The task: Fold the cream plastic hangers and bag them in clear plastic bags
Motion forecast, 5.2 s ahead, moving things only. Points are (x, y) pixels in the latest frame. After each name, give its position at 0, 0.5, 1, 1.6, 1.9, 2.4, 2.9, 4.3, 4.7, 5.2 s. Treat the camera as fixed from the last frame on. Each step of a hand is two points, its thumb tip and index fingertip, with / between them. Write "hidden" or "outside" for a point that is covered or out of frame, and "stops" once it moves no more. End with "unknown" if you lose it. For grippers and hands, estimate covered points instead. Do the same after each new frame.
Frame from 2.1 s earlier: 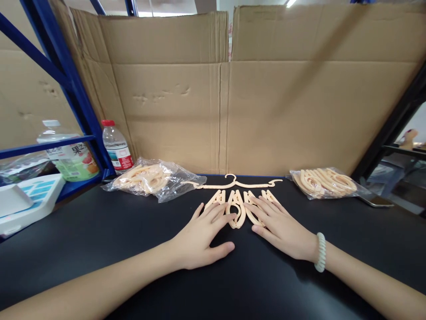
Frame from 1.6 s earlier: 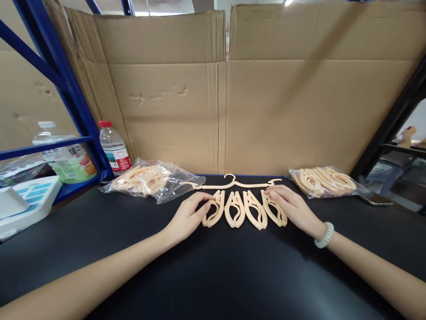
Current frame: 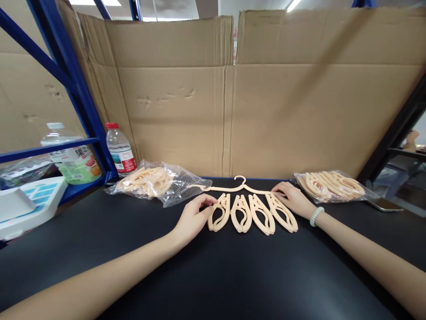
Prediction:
cream folding plastic hanger: (243, 187) (250, 172) (273, 158) (247, 194) (243, 186) (245, 190) (242, 188) (247, 216) (244, 226) (243, 228)
left hand: (212, 208)/(217, 205) (210, 206)/(213, 193) (208, 198)/(204, 182) (209, 196)/(209, 182) (221, 208)/(221, 190) (217, 203)/(219, 194) (217, 202)/(218, 194) (223, 206)/(216, 193) (233, 212)/(224, 192) (234, 214)/(229, 202)
right hand: (274, 192)/(273, 195) (285, 183)/(281, 183) (314, 179)/(309, 177) (288, 200)/(283, 200) (282, 203)/(277, 202) (287, 200)/(282, 198) (290, 200)/(280, 196) (283, 199)/(278, 193) (265, 221)/(263, 216) (262, 242)/(244, 219)

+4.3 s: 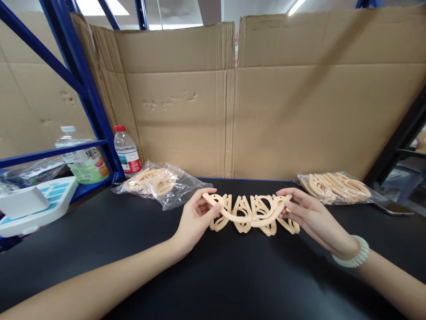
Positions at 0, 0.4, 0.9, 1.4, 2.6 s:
cream folding plastic hanger: (248, 216) (245, 227) (244, 228) (244, 225) (307, 215)
left hand: (223, 206)/(217, 193) (233, 212)/(225, 193) (234, 214)/(230, 203) (236, 218)/(232, 203) (233, 232)/(242, 213)
right hand: (284, 200)/(279, 194) (265, 221)/(263, 216) (262, 242)/(244, 219) (264, 257)/(245, 217) (295, 210)/(300, 212)

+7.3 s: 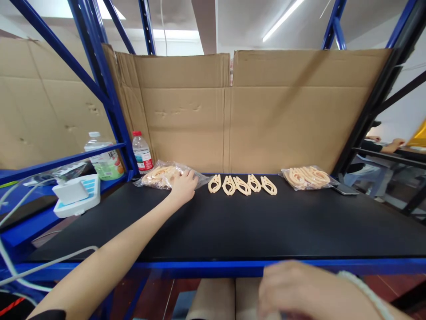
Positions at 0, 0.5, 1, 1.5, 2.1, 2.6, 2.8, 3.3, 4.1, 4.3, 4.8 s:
cream folding plastic hanger: (269, 186) (269, 186) (269, 186) (269, 186) (269, 186) (269, 186) (269, 186) (267, 183) (274, 194) (272, 195) (265, 185)
clear plastic bag: (193, 178) (210, 169) (245, 208) (246, 208) (244, 210) (240, 213) (240, 213) (238, 217) (240, 213) (238, 216) (239, 210)
left hand: (193, 187)/(196, 182) (209, 185)/(214, 186) (233, 223)/(234, 223) (234, 230)/(237, 232) (230, 225)/(237, 206) (228, 223)/(233, 212) (218, 223)/(233, 213) (220, 208)/(229, 199) (225, 219)/(225, 224) (222, 214)/(227, 223) (227, 219)/(239, 217)
right hand: (275, 304)/(257, 304) (267, 177)/(265, 180) (254, 181)/(254, 182) (255, 185)/(256, 181) (255, 185)/(254, 179) (240, 221)/(229, 193) (250, 230)/(232, 196) (258, 189)/(251, 181) (288, 201)/(274, 193) (288, 201)/(272, 192) (274, 182)/(271, 184)

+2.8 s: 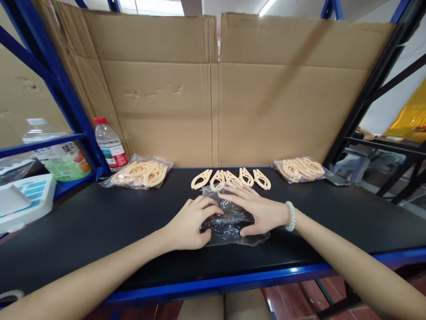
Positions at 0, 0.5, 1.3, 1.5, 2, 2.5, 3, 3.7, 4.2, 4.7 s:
cream folding plastic hanger: (262, 180) (262, 179) (268, 190) (266, 190) (259, 181) (240, 206) (233, 209) (237, 212) (236, 197) (239, 202)
clear plastic bag: (232, 216) (229, 222) (231, 217) (229, 221) (230, 213) (229, 210) (225, 210) (225, 217) (230, 218) (234, 220)
left hand: (206, 230)/(223, 216) (207, 212)/(218, 201) (213, 225)/(213, 233) (210, 220)/(216, 231) (216, 225)/(230, 221) (213, 225)/(230, 217) (211, 228)/(231, 207) (215, 236)/(237, 218) (215, 239)/(239, 220) (215, 241)/(240, 224)
right hand: (243, 234)/(221, 196) (252, 187)/(243, 177) (283, 196)/(268, 188) (283, 197)/(265, 187) (269, 177)/(265, 180) (251, 204)/(249, 200) (240, 218)/(240, 222) (236, 234)/(236, 221) (240, 215)/(237, 214) (262, 183)/(242, 174)

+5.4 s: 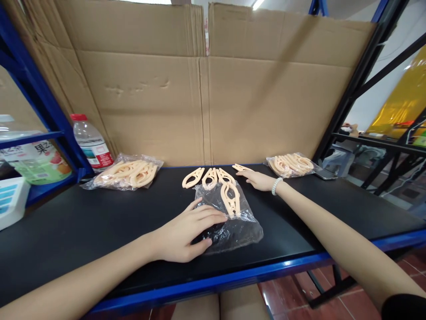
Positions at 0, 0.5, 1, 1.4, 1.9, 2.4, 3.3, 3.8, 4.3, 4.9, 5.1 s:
cream folding plastic hanger: (240, 169) (245, 174) (245, 178) (244, 174) (241, 174) (214, 223) (213, 203) stops
cream folding plastic hanger: (226, 177) (226, 177) (226, 177) (226, 177) (226, 177) (226, 177) (226, 177) (226, 177) (225, 176) (237, 181) (248, 178)
clear plastic bag: (228, 219) (227, 219) (227, 220) (227, 218) (225, 217) (220, 213) (220, 214) (224, 218) stops
left hand: (208, 240)/(231, 222) (206, 244)/(230, 224) (208, 242)/(231, 224) (207, 236)/(226, 220) (204, 221)/(224, 215) (204, 220)/(226, 214) (206, 219)/(227, 213) (203, 220)/(224, 222) (207, 226)/(228, 232) (203, 224)/(217, 234) (201, 223)/(217, 235)
right hand: (249, 180)/(236, 176) (248, 177)/(244, 179) (258, 180)/(246, 174) (255, 175)/(251, 179) (251, 165)/(255, 162) (218, 235)/(224, 244) (218, 229)/(209, 222) (245, 184)/(232, 186) (236, 183)/(222, 181) (241, 181)/(236, 175) (257, 182)/(247, 174)

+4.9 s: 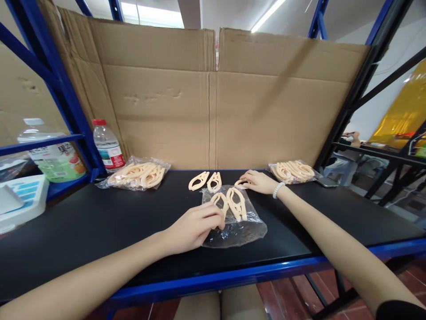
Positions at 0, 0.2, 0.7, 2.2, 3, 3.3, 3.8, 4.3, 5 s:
cream folding plastic hanger: (241, 185) (251, 183) (247, 175) (234, 198) stops
cream folding plastic hanger: (214, 182) (214, 182) (214, 182) (214, 182) (218, 183) (231, 180) (238, 203) (220, 200) (215, 199)
clear plastic bag: (232, 218) (231, 218) (231, 217) (227, 214) (229, 214) (229, 215) (230, 216) (225, 209) (228, 214)
left hand: (210, 223)/(224, 233) (209, 222)/(223, 233) (209, 220)/(225, 225) (212, 218)/(228, 219) (212, 221)/(226, 227) (212, 219)/(227, 220) (214, 211)/(225, 211) (214, 209)/(226, 207) (209, 217)/(224, 222)
right hand: (244, 185)/(240, 179) (260, 187)/(250, 179) (258, 170)/(252, 172) (233, 217)/(240, 218) (227, 179)/(220, 181) (242, 172)/(236, 173) (248, 191)/(249, 189) (219, 226)/(214, 223) (213, 178)/(198, 176)

